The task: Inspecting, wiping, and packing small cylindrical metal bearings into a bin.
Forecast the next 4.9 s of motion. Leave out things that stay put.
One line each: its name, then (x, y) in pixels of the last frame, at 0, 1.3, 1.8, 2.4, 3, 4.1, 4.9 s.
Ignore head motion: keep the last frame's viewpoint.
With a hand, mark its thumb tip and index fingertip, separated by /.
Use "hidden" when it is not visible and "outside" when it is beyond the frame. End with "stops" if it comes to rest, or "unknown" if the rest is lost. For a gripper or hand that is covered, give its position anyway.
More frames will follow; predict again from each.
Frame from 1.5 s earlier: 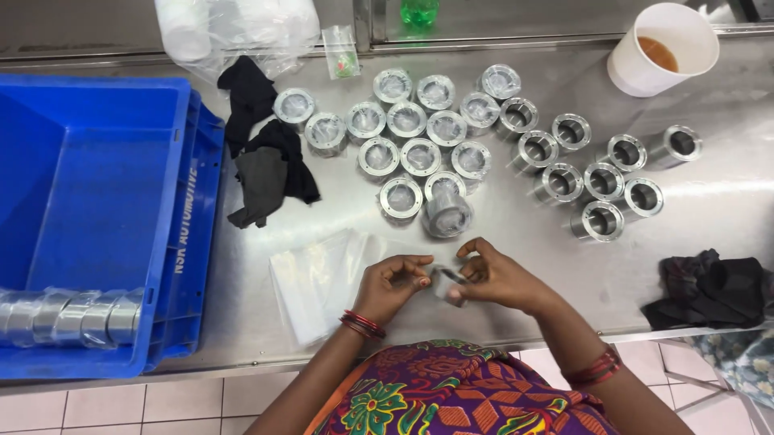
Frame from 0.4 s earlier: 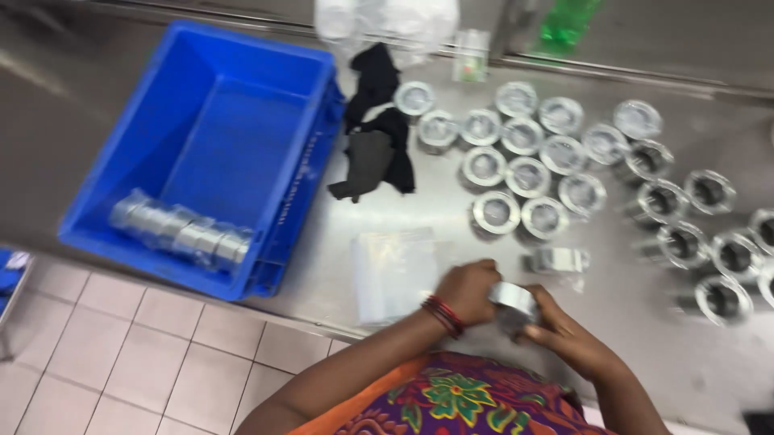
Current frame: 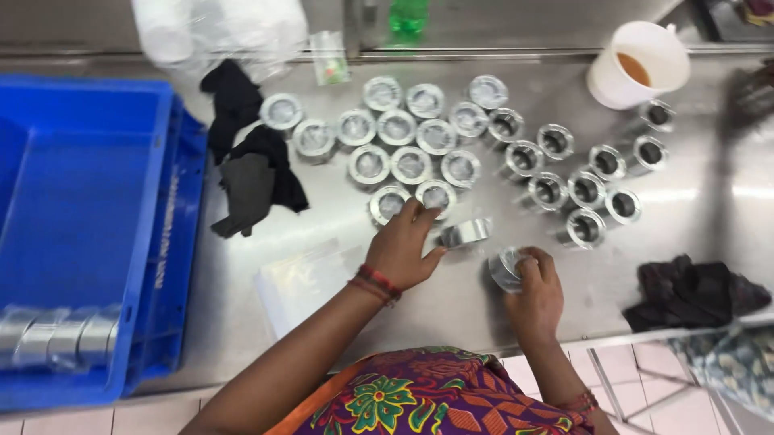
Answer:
plastic-wrapped metal bearing: (508, 268) (531, 224) (494, 245) (438, 274) (500, 262) (26, 230) (25, 301)
plastic-wrapped metal bearing: (466, 232) (466, 232) (466, 232) hidden hidden (16, 231) (2, 304)
plastic-wrapped metal bearing: (389, 204) (389, 204) (389, 204) (390, 203) (433, 210) outside hidden
plastic-wrapped metal bearing: (435, 197) (435, 197) (435, 197) (435, 197) hidden (14, 232) outside
left hand: (446, 252)/(442, 211) (157, 333)/(167, 279) (153, 251)/(148, 209) (421, 241)/(412, 196) (445, 226)/(452, 188) (9, 191)/(54, 183) (79, 252)/(102, 253)
right hand: (516, 281)/(519, 266) (535, 213)/(542, 204) (493, 248)/(501, 237) (422, 308)/(427, 262) (491, 283)/(480, 239) (60, 178)/(69, 175) (9, 252)/(89, 227)

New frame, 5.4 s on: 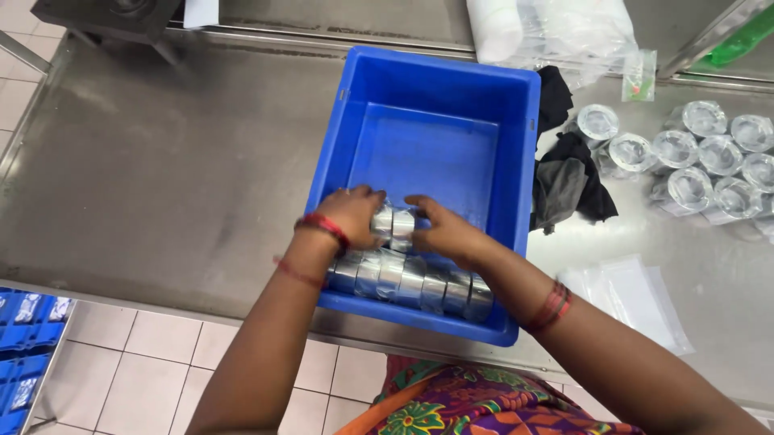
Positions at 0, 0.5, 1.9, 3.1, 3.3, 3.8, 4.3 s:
plastic-wrapped metal bearing: (403, 230) (389, 227) (457, 234) hidden hidden hidden hidden
plastic-wrapped metal bearing: (382, 225) (368, 227) (445, 232) hidden hidden hidden hidden
plastic-wrapped metal bearing: (358, 239) (348, 230) (433, 229) hidden hidden hidden hidden
plastic-wrapped metal bearing: (688, 190) (688, 190) (685, 191) (709, 212) (671, 219) (456, 213) (442, 248)
plastic-wrapped metal bearing: (735, 199) (735, 199) hidden (706, 224) (690, 227) (482, 218) (462, 253)
plastic-wrapped metal bearing: hidden hidden (739, 188) outside (770, 250) (554, 225) (505, 262)
plastic-wrapped metal bearing: (720, 155) (720, 155) (720, 155) (739, 237) (715, 238) (515, 224) (484, 259)
left hand: (378, 228)/(382, 195) (386, 202)/(382, 198) (692, 212)/(690, 165) (703, 228)/(697, 195) (681, 248)/(668, 201) (471, 257)/(474, 190) (452, 288)/(483, 227)
right hand: (405, 235)/(403, 200) (402, 234)/(398, 205) (718, 212)/(730, 165) (746, 251)/(768, 210) (743, 256)/(734, 210) (509, 267)/(531, 179) (485, 292)/(501, 224)

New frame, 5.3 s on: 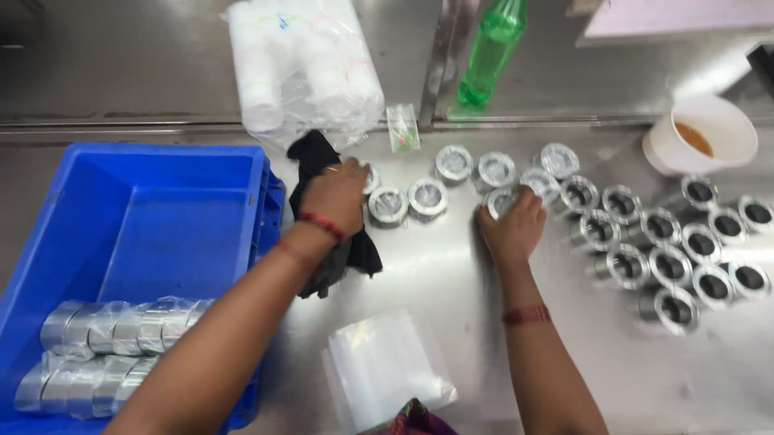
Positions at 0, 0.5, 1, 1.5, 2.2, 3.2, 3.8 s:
plastic-wrapped metal bearing: (365, 180) (380, 184) (394, 212) (199, 233) hidden hidden hidden
plastic-wrapped metal bearing: (387, 205) (387, 205) (404, 224) (205, 233) hidden hidden hidden
plastic-wrapped metal bearing: (427, 197) (427, 197) (441, 233) (236, 227) hidden hidden hidden
plastic-wrapped metal bearing: (503, 204) (430, 199) (441, 220) (256, 223) hidden hidden hidden
plastic-wrapped metal bearing: (453, 163) (453, 163) (453, 163) (453, 163) (453, 163) (478, 164) (499, 169)
plastic-wrapped metal bearing: (539, 186) (539, 186) (539, 186) (539, 186) (539, 186) (529, 231) (557, 162)
left hand: (352, 199)/(369, 169) (389, 209)/(386, 170) (413, 236)/(400, 209) (213, 197)/(226, 197) (217, 252)/(215, 256) (482, 187)/(490, 142) (525, 175)/(534, 160)
right hand: (480, 210)/(521, 190) (424, 233)/(417, 188) (439, 252)/(439, 210) (253, 230)/(256, 192) (173, 239)/(215, 232) (508, 259)/(523, 209) (548, 187)/(554, 146)

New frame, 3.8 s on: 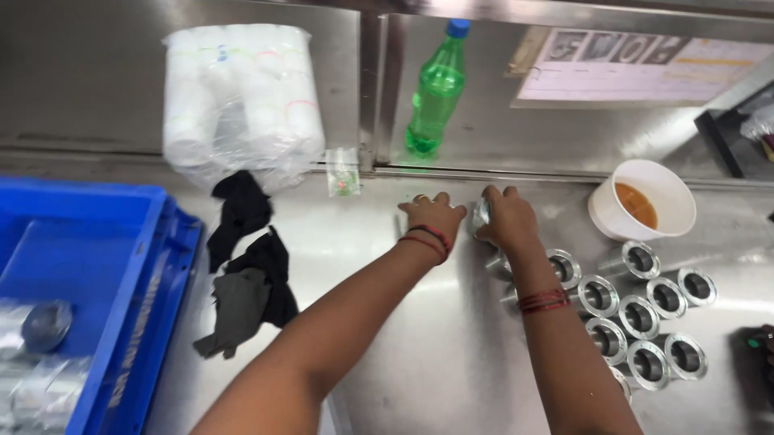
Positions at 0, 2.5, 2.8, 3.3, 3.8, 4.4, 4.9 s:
cylindrical metal bearing: (612, 387) (612, 387) (612, 387) (612, 387) (587, 397) (533, 406) (533, 407)
cylindrical metal bearing: (565, 334) (565, 334) (565, 334) (565, 334) (558, 338) (510, 351) (527, 356)
cylindrical metal bearing: (540, 291) (540, 291) (540, 291) (540, 291) (540, 295) (494, 290) (503, 290)
cylindrical metal bearing: (647, 364) (647, 364) (647, 364) (647, 364) (625, 397) (570, 391) (595, 395)
cylindrical metal bearing: (685, 355) (685, 355) (685, 355) (676, 340) (641, 360) (571, 342) (580, 343)
cylindrical metal bearing: (605, 341) (605, 341) (605, 341) (605, 341) (607, 341) (533, 316) (541, 315)
cylindrical metal bearing: (637, 317) (637, 317) (637, 317) (637, 317) (639, 319) (572, 301) (576, 298)
cylindrical metal bearing: (597, 296) (597, 296) (597, 296) (597, 296) (597, 297) (533, 275) (538, 272)
cylindrical metal bearing: (560, 267) (560, 267) (560, 267) (560, 267) (559, 265) (542, 240) (553, 237)
cylindrical metal bearing: (522, 252) (522, 252) (522, 252) (522, 252) (521, 255) (496, 250) (504, 245)
left hand: (453, 226)/(464, 209) (156, 290)/(181, 272) outside/(354, 410) outside/(361, 400) (459, 379)/(464, 338) outside/(378, 407) outside/(358, 434)
right hand: (478, 238)/(486, 196) outside/(184, 405) (495, 430)/(507, 401) (691, 348)/(708, 335) (674, 339)/(665, 320) (607, 319)/(594, 295) outside/(543, 393)

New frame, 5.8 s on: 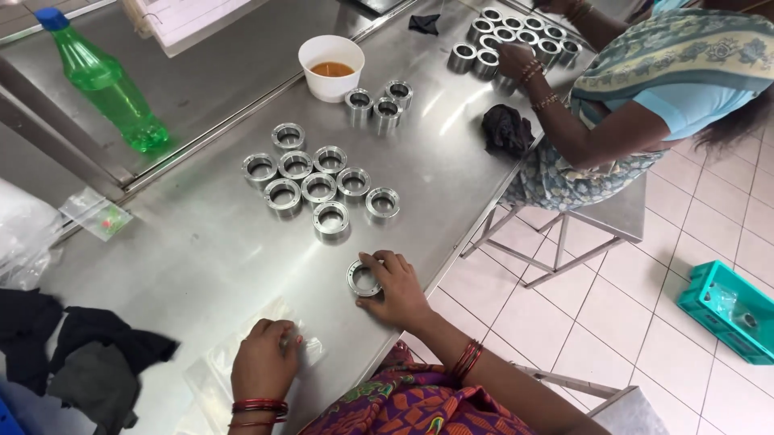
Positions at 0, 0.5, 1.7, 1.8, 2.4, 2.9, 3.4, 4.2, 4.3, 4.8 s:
cylindrical metal bearing: (365, 278) (337, 296) (282, 332) (289, 322) (258, 274) stops
cylindrical metal bearing: (331, 220) (331, 220) (331, 220) (331, 220) (322, 233) (336, 281) (352, 289) (327, 293) (335, 314) (293, 328)
small clear plastic bag: (302, 344) (276, 344) (294, 345) (300, 338) (258, 277) stops
small clear plastic bag: hidden hidden hidden hidden hidden (311, 348) (296, 333) (293, 323) (299, 325) (303, 338)
left hand: (299, 336)/(292, 328) (285, 343)/(283, 344) (280, 339)/(275, 330) (286, 338)/(278, 327) (278, 383)/(271, 376) (328, 345)/(322, 344) (303, 328)/(301, 331) (281, 326)/(280, 320) (281, 320)/(281, 314) (295, 347)/(266, 313)
right hand: (361, 305)/(362, 254) (345, 317)/(333, 273) (296, 345)/(286, 328) (288, 340)/(289, 320) (312, 258)/(332, 202) (331, 303)/(333, 254) (347, 316)/(352, 266) (325, 298)/(318, 281) (329, 333)/(306, 298) (297, 328)/(299, 309)

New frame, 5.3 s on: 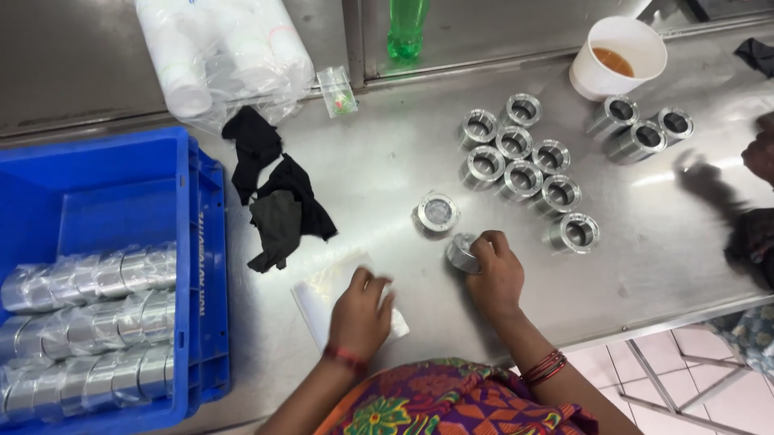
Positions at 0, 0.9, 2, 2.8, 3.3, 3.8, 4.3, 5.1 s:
cylindrical metal bearing: (466, 253) (424, 219) stops
cylindrical metal bearing: (485, 164) (474, 266) (423, 272) (484, 215) stops
cylindrical metal bearing: (578, 232) (578, 232) (578, 232) (572, 229) (456, 299) (442, 277) (445, 280) (463, 227)
small clear plastic bag: (466, 255) (424, 221) stops
small clear plastic bag: hidden (413, 281) (426, 282) (484, 218) stops
small clear plastic bag: hidden hidden hidden (381, 276) (444, 296) (444, 278) (446, 283) (463, 229)
left hand: (390, 296)/(390, 282) (422, 296)/(420, 292) (416, 283)/(409, 256) (401, 278)/(396, 279) (438, 296)/(437, 291) (434, 293)/(431, 272) (431, 288)/(427, 277) (427, 289)/(423, 287)
right hand: (467, 264)/(467, 248) (471, 289)/(474, 241) (422, 276)/(433, 263) (542, 229)/(601, 198) (463, 287)/(471, 264) (433, 282)/(442, 274) (438, 288)/(442, 279) (526, 207)/(559, 177)

